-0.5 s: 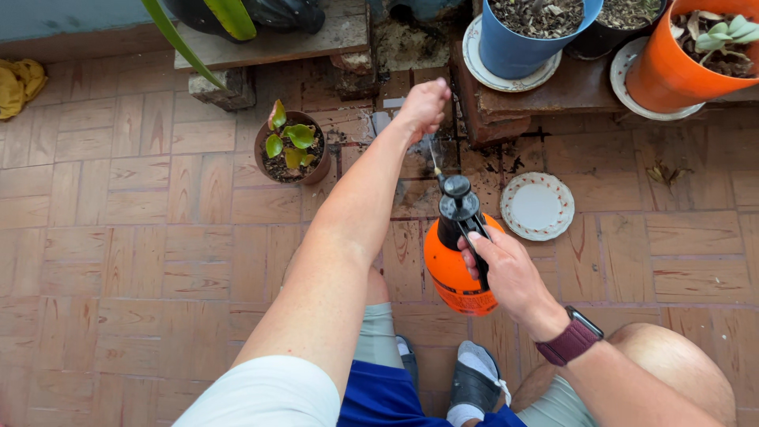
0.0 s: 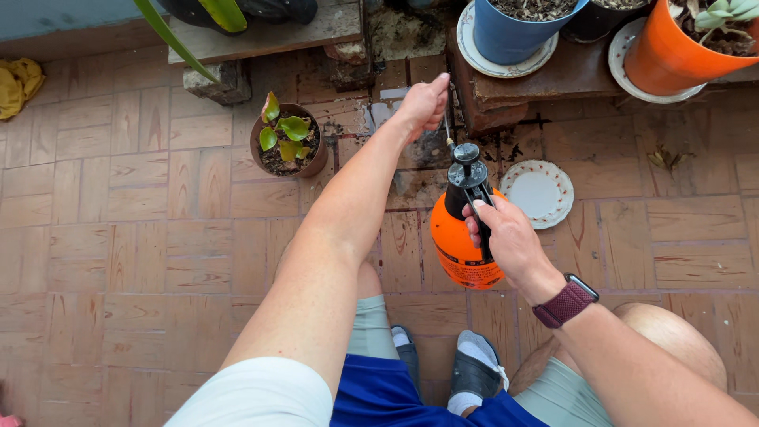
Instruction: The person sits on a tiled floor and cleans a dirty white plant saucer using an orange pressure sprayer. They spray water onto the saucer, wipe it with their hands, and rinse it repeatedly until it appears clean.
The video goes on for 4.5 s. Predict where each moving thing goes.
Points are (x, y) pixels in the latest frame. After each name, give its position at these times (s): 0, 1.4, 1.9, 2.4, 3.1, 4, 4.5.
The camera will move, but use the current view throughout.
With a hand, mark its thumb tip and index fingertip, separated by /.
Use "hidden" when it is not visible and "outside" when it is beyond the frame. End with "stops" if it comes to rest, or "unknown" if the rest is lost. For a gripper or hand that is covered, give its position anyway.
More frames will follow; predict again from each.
orange pressure sprayer: (467, 231) (440, 208) (410, 178) (402, 188) (391, 191) stops
small brown pot with green plant: (288, 140) (288, 140) (288, 140) (283, 140) (317, 82) (576, 180) (568, 178)
left hand: (448, 73)/(441, 103) (390, 54)/(390, 37) (295, 181)/(308, 191) (296, 169)/(300, 174) (300, 115)/(310, 118) (515, 193)/(519, 197) (508, 188)/(504, 187)
right hand: (479, 203)/(463, 215) (421, 186)/(438, 203) (410, 196)/(415, 188) (390, 217)/(398, 210) (476, 130)/(474, 123) (579, 219)/(574, 214) (570, 210)/(564, 207)

